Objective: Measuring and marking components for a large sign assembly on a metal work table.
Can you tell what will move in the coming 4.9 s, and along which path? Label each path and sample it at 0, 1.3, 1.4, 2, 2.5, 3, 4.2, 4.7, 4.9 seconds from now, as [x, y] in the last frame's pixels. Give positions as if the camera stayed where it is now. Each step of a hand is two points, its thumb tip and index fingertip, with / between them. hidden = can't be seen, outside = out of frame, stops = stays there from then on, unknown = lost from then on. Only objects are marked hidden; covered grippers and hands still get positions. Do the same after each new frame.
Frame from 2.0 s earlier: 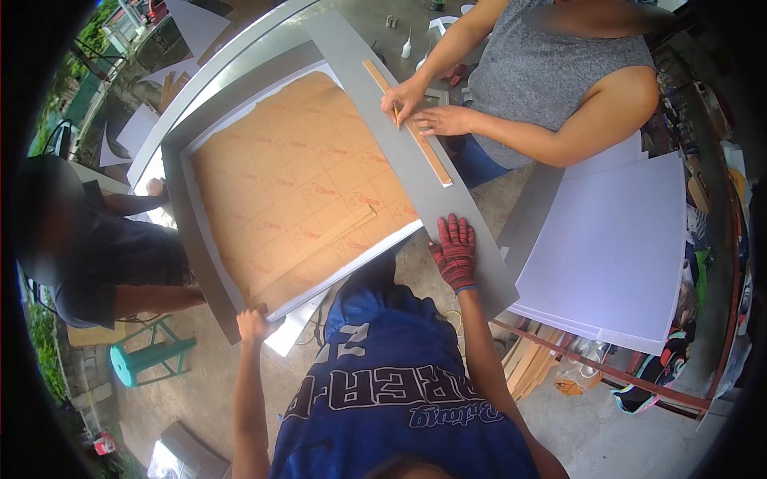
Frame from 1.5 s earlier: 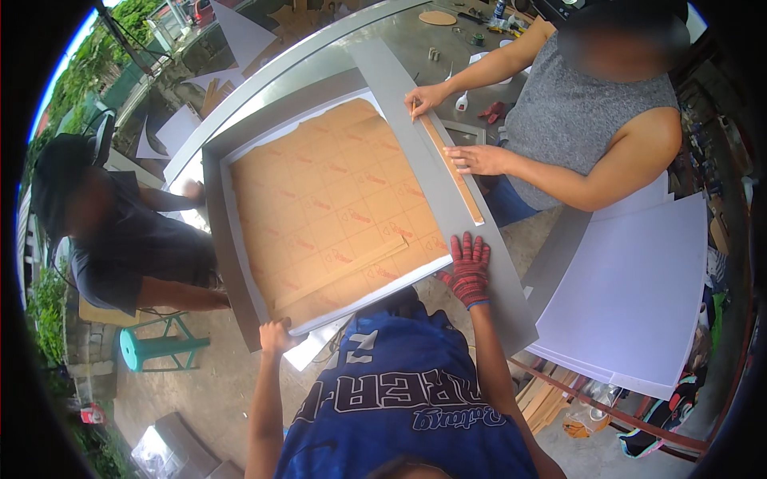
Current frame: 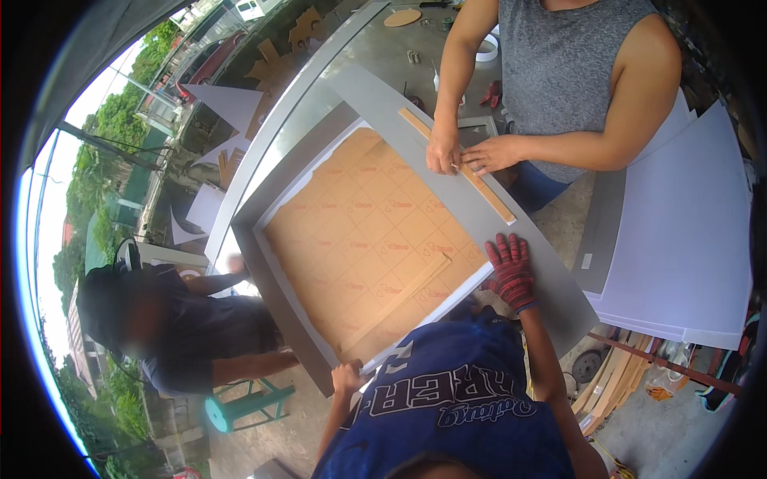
long grey panel strip: hidden [462, 187] [462, 187] [451, 171] [456, 168] [459, 181] hidden [464, 179] [465, 179]
left hand: [372, 373]/[360, 370] [373, 367]/[358, 364] [373, 366]/[357, 364] [383, 363]/[368, 362] [386, 364]/[369, 363] [376, 367]/[361, 364] stops

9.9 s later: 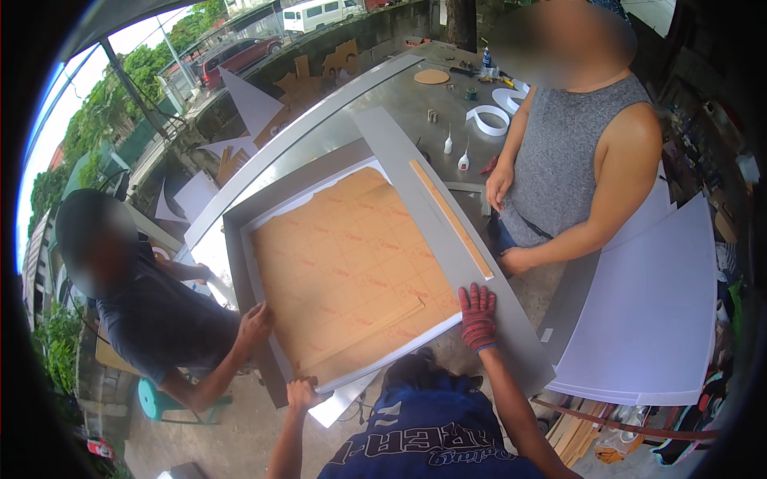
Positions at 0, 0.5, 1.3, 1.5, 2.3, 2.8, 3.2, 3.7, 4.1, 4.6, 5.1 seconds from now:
long grey panel strip: [447, 230] [445, 229] [453, 227] [457, 228] [453, 229] [447, 228] [396, 245] [383, 254] [380, 254] [368, 262] [373, 267]
right hand: [463, 316]/[464, 289] [454, 327]/[465, 283] [456, 317]/[462, 285] [455, 314]/[461, 284] [453, 313]/[456, 287] [453, 316]/[454, 287] [444, 321]/[430, 295] [439, 326]/[420, 301] [433, 332]/[419, 305] [419, 350]/[406, 316] [444, 360]/[439, 328]

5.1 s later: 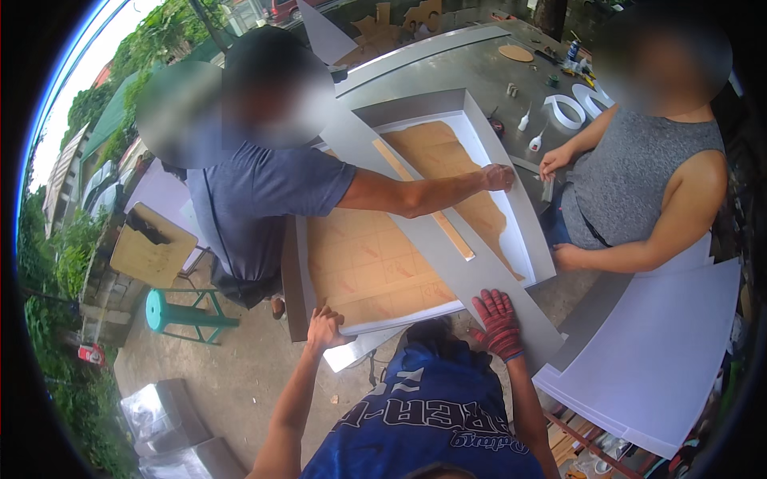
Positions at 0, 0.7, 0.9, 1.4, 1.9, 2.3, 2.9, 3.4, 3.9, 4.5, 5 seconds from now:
long grey panel strip: [428, 220] [430, 226] [429, 222] [431, 225] [431, 224] [435, 229] [441, 234] [439, 243] [447, 246] stops
left hand: [352, 337]/[341, 326] [349, 337]/[339, 326] [353, 338]/[343, 325] [351, 337]/[340, 326] [353, 344]/[347, 331] [367, 289]/[372, 289] [351, 267]/[333, 266] [347, 275]/[333, 272] [349, 271]/[332, 269] stops
right hand: [471, 333]/[477, 299] [477, 307]/[493, 281] [489, 303]/[508, 279] [477, 312]/[494, 288] [475, 310]/[490, 280] [481, 315]/[495, 285] [482, 310]/[500, 281] stops

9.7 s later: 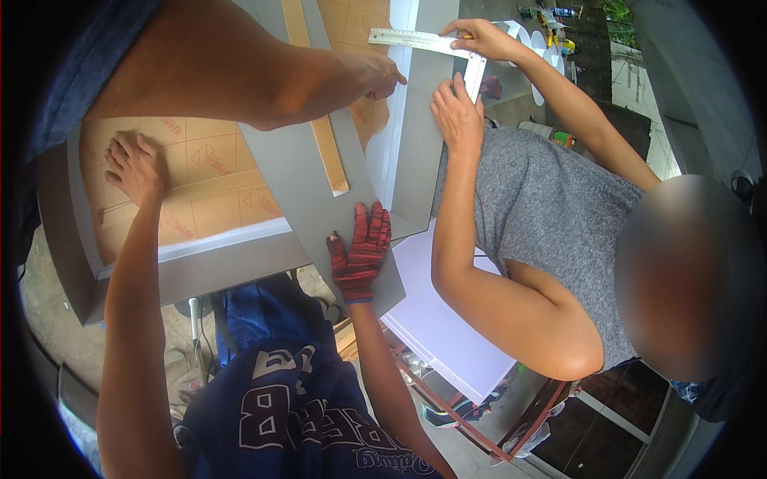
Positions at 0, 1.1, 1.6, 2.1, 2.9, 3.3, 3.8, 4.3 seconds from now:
long grey panel strip: hidden hidden hidden [289, 120] [281, 112] [274, 112] [282, 113] [284, 104]
left hand: [140, 136]/[117, 132] [169, 133]/[150, 125] [139, 136]/[116, 131] [141, 140]/[118, 136] [146, 137]/[123, 132] stops

